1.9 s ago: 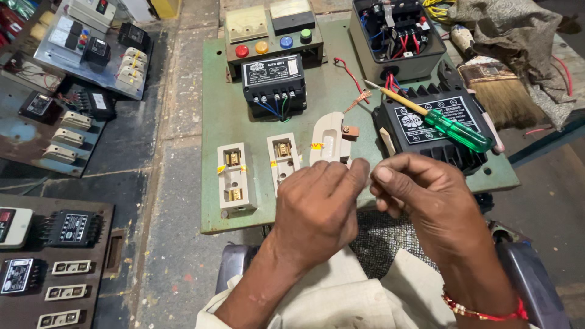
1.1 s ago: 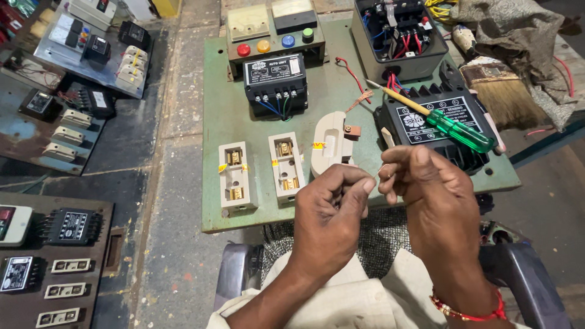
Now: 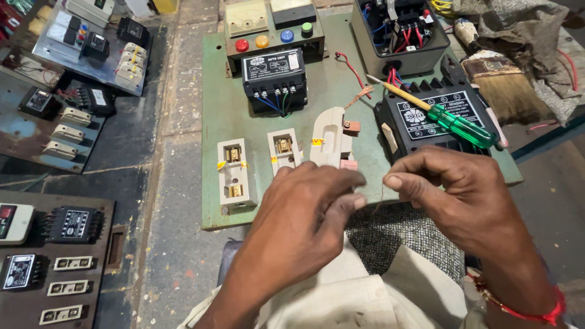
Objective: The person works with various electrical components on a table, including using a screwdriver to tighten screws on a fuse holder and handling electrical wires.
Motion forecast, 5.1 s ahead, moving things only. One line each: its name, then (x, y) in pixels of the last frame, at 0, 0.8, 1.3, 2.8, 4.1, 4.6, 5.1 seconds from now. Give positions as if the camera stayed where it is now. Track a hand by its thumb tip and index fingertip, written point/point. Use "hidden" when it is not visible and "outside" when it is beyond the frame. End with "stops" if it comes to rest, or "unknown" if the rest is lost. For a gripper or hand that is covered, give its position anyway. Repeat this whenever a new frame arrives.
white ceramic fuse carrier: (330, 143) (330, 143) (330, 143) (330, 143) (330, 137) (310, 148) (308, 177)
thin fuse wire strand: (381, 195) (368, 200) (373, 185) (369, 132) (350, 132) (334, 136) (330, 156)
left hand: (355, 202)/(358, 185) (363, 187)/(373, 185) (365, 180)/(369, 181) (344, 134)/(308, 84) (346, 155)/(322, 105) (337, 156)/(305, 114) (316, 158)/(311, 132)
right hand: (392, 180)/(389, 179) (386, 181)/(372, 189) (392, 182)/(382, 191) (377, 142)/(377, 135) (359, 136)/(363, 138) (343, 136)/(346, 138) (340, 153)/(336, 149)

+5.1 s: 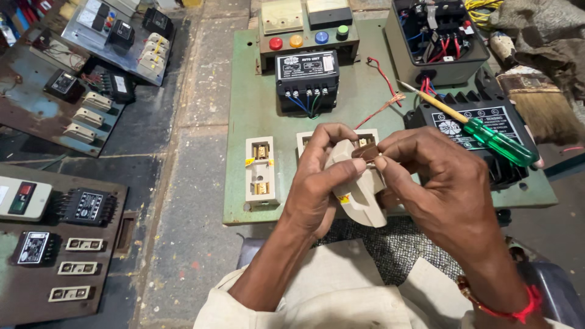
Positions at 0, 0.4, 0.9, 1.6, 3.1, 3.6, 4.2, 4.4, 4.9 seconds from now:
white ceramic fuse carrier: (358, 186) (358, 196) (356, 200) (359, 205) (347, 177) (288, 147) (282, 146) stops
green-handled screwdriver with yellow shaft: (470, 123) (470, 123) (470, 123) (470, 123) (462, 124) (359, 195) (346, 199) stops
thin fuse wire strand: (371, 164) (367, 169) (365, 176) (364, 165) (334, 116) (254, 101) (242, 97) stops
left hand: (357, 165)/(351, 137) (351, 159)/(347, 147) (355, 169)/(344, 154) (361, 178)/(352, 159) (330, 145)/(336, 138) (265, 128)/(263, 117) (259, 130)/(256, 120) stops
right hand: (383, 162)/(379, 158) (379, 169)/(374, 162) (378, 174)/(374, 170) (372, 166)/(377, 152) (462, 133)/(484, 130) (368, 217)/(362, 180) (355, 232)/(347, 191) stops

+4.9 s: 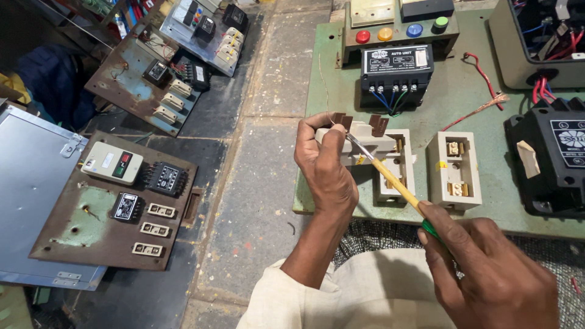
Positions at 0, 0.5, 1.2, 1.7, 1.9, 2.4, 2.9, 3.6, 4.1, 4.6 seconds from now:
green-handled screwdriver with yellow shaft: (420, 209) (433, 210) (432, 214) (432, 212) (426, 219) (433, 213) (428, 221) (427, 219) (429, 215) (432, 215)
thin fuse wire strand: (326, 93) (337, 92) (341, 95) (340, 96) (341, 96) (343, 96) (346, 96) (345, 99) (335, 104) (326, 108)
left hand: (338, 128)/(335, 118) (345, 133)/(342, 121) (348, 139)/(346, 125) (347, 138)/(345, 125) (348, 140)/(347, 125) (350, 139)/(347, 123) (353, 141)/(349, 126) (349, 140)/(347, 126) (344, 126)/(348, 130) (340, 128)/(348, 129)
right hand: (430, 247)/(427, 202) (444, 243)/(461, 204) (442, 246)/(466, 210) (442, 244)/(455, 221) (425, 250)/(448, 209) (443, 244)/(461, 227) (446, 238)/(446, 225) (435, 250)/(439, 218) (441, 251)/(443, 210) (447, 245)/(447, 213)

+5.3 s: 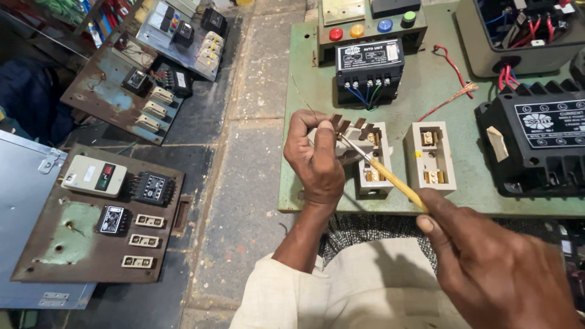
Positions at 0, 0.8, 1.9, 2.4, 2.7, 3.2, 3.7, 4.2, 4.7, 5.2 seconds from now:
white ceramic fuse carrier: (346, 142) (355, 139) (408, 226) (410, 229) (410, 226) (409, 206) (407, 198) (409, 200) (425, 190) (429, 191)
green-handled screwdriver with yellow shaft: (416, 200) (423, 204) (453, 136) stops
thin fuse wire strand: (304, 100) (326, 99) (427, 159) (436, 172) (430, 187) (426, 193) (440, 200) (443, 201) (457, 198) (457, 201)
left hand: (323, 125)/(328, 125) (335, 123)/(340, 124) (426, 174)/(428, 156) (421, 175)/(421, 161) (414, 173)/(414, 159) (396, 162)/(392, 145) (393, 162)/(384, 141) (397, 158)/(392, 141) (418, 188)/(405, 169) (422, 191)/(408, 174)
right hand: (426, 227)/(426, 190) (438, 227)/(437, 216) (476, 154)/(468, 110) (462, 180)/(452, 167) (465, 206)/(459, 185) (457, 213)/(446, 206) (464, 207)/(459, 203) (470, 207)/(459, 202) (488, 210)/(483, 207) (493, 213)/(489, 207)

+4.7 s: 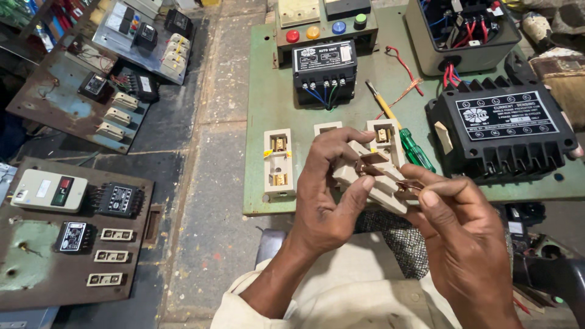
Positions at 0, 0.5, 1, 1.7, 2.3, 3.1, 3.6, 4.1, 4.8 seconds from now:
white ceramic fuse carrier: (377, 180) (380, 180) (385, 181) (376, 185) (401, 211) (406, 245) (396, 235) (395, 233) (401, 235)
thin fuse wire strand: (405, 186) (404, 188) (411, 186) (406, 189) hidden hidden hidden hidden (426, 207)
left hand: (369, 178)/(356, 161) (370, 181)/(358, 166) (372, 183)/(364, 177) (371, 193)/(356, 168) (387, 226)/(394, 161) (427, 245)/(422, 188) (418, 239)/(412, 197) (420, 240)/(412, 201) (420, 241)/(414, 203)
right hand: (433, 194)/(429, 192) (436, 197)/(434, 192) (441, 193)/(436, 190) (436, 193)/(426, 194) (448, 191)/(440, 191) (424, 209)/(412, 207) (419, 209)/(422, 197) (423, 211)/(433, 201) (428, 216)/(441, 197)

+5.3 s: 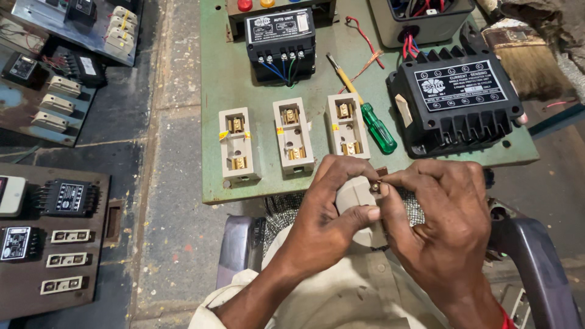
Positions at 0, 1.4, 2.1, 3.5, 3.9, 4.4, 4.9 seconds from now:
white ceramic fuse carrier: (361, 210) (359, 213) (361, 215) (362, 218) (360, 218) (357, 218) (356, 221)
left hand: (375, 216)/(373, 179) (377, 216)/(375, 182) (378, 214)/(376, 182) (378, 215)/(374, 184) (371, 213)/(368, 180) (367, 211)/(362, 179) (372, 217)/(367, 190)
right hand: (387, 188)/(392, 172) (389, 199)/(389, 180) (389, 197)/(395, 181) (393, 218)/(386, 198) (379, 214)/(374, 193) (399, 210)/(402, 186) (380, 202)/(383, 183)

